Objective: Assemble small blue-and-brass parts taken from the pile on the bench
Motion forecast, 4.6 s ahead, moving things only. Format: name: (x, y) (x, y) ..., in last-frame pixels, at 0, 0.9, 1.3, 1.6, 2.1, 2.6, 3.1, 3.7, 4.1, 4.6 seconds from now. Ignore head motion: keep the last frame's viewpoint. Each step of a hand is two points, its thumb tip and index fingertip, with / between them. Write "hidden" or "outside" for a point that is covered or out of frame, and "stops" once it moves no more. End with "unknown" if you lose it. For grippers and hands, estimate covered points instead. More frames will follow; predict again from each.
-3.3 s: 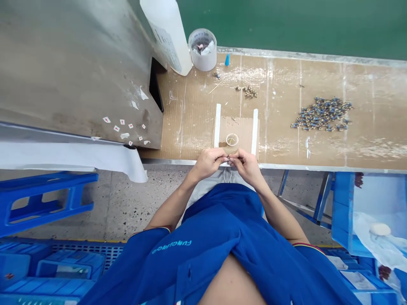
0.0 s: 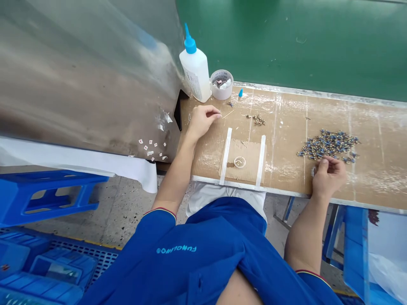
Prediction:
tiny insert piece: hidden hidden hidden hidden hidden (223, 123) (228, 158) (236, 169) stops
left hand: (219, 116)/(221, 116) (232, 165)/(229, 164) (232, 168)/(231, 165) (220, 142)/(219, 143) (200, 113)/(199, 114) (221, 125)/(221, 125) (229, 160)/(228, 159) (234, 171)/(236, 172) stops
right hand: (323, 162)/(322, 159) (243, 160)/(243, 157) (240, 157)/(240, 155) (238, 158)/(238, 157) (240, 158)/(239, 158) (240, 157)/(238, 155) (244, 158)/(243, 160) (249, 160)/(247, 164) (243, 165)/(242, 167) (241, 167)/(240, 169)

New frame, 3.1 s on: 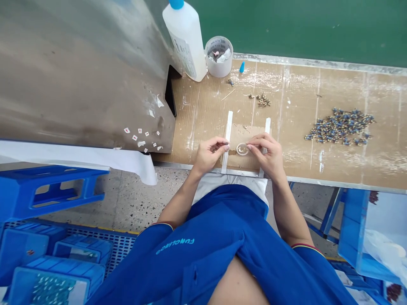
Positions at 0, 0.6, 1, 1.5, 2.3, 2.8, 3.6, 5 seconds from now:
thin glue applicator stick: (245, 147) (248, 151) (243, 156) (242, 157) (247, 149) stops
small brass fitting: hidden hidden hidden hidden hidden hidden (274, 132) (239, 163)
tiny insert piece: (229, 146) (238, 157) (238, 157) (238, 159) (237, 157) (237, 156) (237, 160) (236, 163)
left hand: (230, 148)/(230, 146) (236, 159)/(238, 160) (237, 159)/(238, 159) (237, 160)/(238, 160) (236, 159)/(237, 160) (234, 158)/(235, 159) (235, 161)/(237, 162) (236, 162)/(236, 165)
right hand: (246, 145)/(245, 147) (253, 147)/(250, 151) (246, 152)/(244, 155) (243, 154)/(242, 157) (250, 148)/(248, 152) (269, 117)/(267, 116) (273, 135)/(271, 134) (238, 164)/(240, 166)

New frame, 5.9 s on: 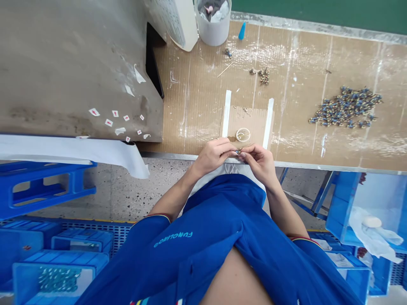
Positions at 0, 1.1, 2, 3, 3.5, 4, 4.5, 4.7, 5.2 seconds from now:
small brass fitting: (239, 152) (239, 155) (302, 138) hidden hidden hidden hidden hidden hidden
tiny insert piece: (237, 152) (238, 155) (301, 137) hidden hidden hidden hidden hidden hidden
tiny insert piece: hidden hidden hidden hidden hidden hidden (203, 156) (229, 151) (238, 151)
right hand: (240, 153)/(239, 154) (239, 157)/(240, 157) (304, 137)/(300, 138) (344, 138)/(342, 132) (343, 143)/(343, 135) (342, 143)/(344, 134) (349, 142)/(350, 137) (338, 146)/(335, 147) (248, 135)/(247, 132)

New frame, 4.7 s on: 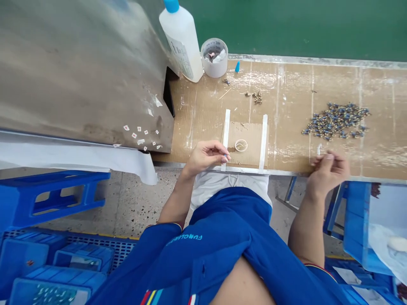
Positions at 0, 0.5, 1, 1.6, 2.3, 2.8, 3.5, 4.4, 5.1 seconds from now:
thin glue applicator stick: (242, 146) (242, 146) (242, 144) (246, 149) (240, 154) (240, 155) (246, 143) (243, 145) (243, 145)
small brass fitting: hidden hidden hidden hidden hidden hidden hidden (268, 109) (245, 158)
tiny insert piece: (228, 158) (236, 159) (236, 158) (237, 158) (237, 158) (237, 158) (237, 158) (235, 159) (241, 160)
left hand: (231, 160)/(226, 156) (235, 160)/(237, 157) (235, 159)/(237, 158) (238, 159)/(238, 159) (238, 159)/(238, 160) (238, 159)/(238, 160) (237, 159)/(237, 160) (235, 159)/(234, 160) (240, 160)/(239, 162)
right hand: (329, 153)/(329, 154) (246, 145)/(245, 143) (242, 139)/(243, 143) (250, 145)/(248, 149) (244, 151)/(242, 153) (243, 152)/(242, 154) (250, 142)/(248, 145) (269, 111)/(267, 110) (246, 156)/(245, 156)

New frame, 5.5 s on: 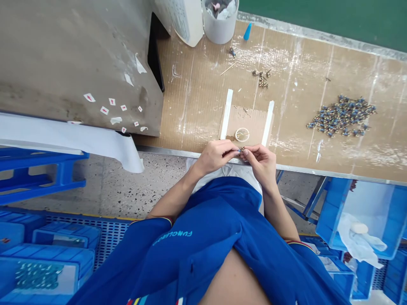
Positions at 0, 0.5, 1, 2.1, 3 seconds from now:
right hand: (244, 151)/(243, 151) (241, 152)/(242, 155) (238, 155)/(240, 159) (237, 154)/(240, 158) (238, 152)/(242, 156)

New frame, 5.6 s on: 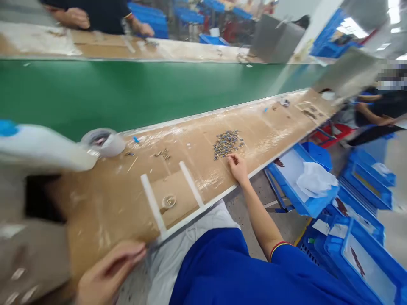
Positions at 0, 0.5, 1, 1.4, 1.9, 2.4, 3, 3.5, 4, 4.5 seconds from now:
thin glue applicator stick: (170, 202) (170, 202) (170, 202) (173, 202) (170, 201) (172, 210) (168, 219) (168, 222) (172, 203) (169, 205)
tiny insert piece: hidden (155, 230) (156, 225) (165, 226) (171, 225) (172, 221) (173, 221) (172, 222) (171, 223) (169, 227)
left hand: (136, 250)/(142, 250) (153, 235)/(157, 229) (153, 227)/(160, 222) (167, 229)/(165, 226) (170, 224)/(173, 223) (172, 223)/(173, 222) (172, 222)/(173, 224) (172, 223)/(173, 224) (171, 224)/(172, 224) (170, 228)/(168, 228)
right hand: (229, 157)/(227, 158) (233, 158)/(234, 159) (174, 203)/(175, 195) (174, 201)/(174, 201) (168, 198)/(171, 200) (173, 206)/(175, 208) (170, 215)/(170, 219) (170, 217)/(168, 222) (175, 201)/(176, 203) (172, 169)/(173, 167)

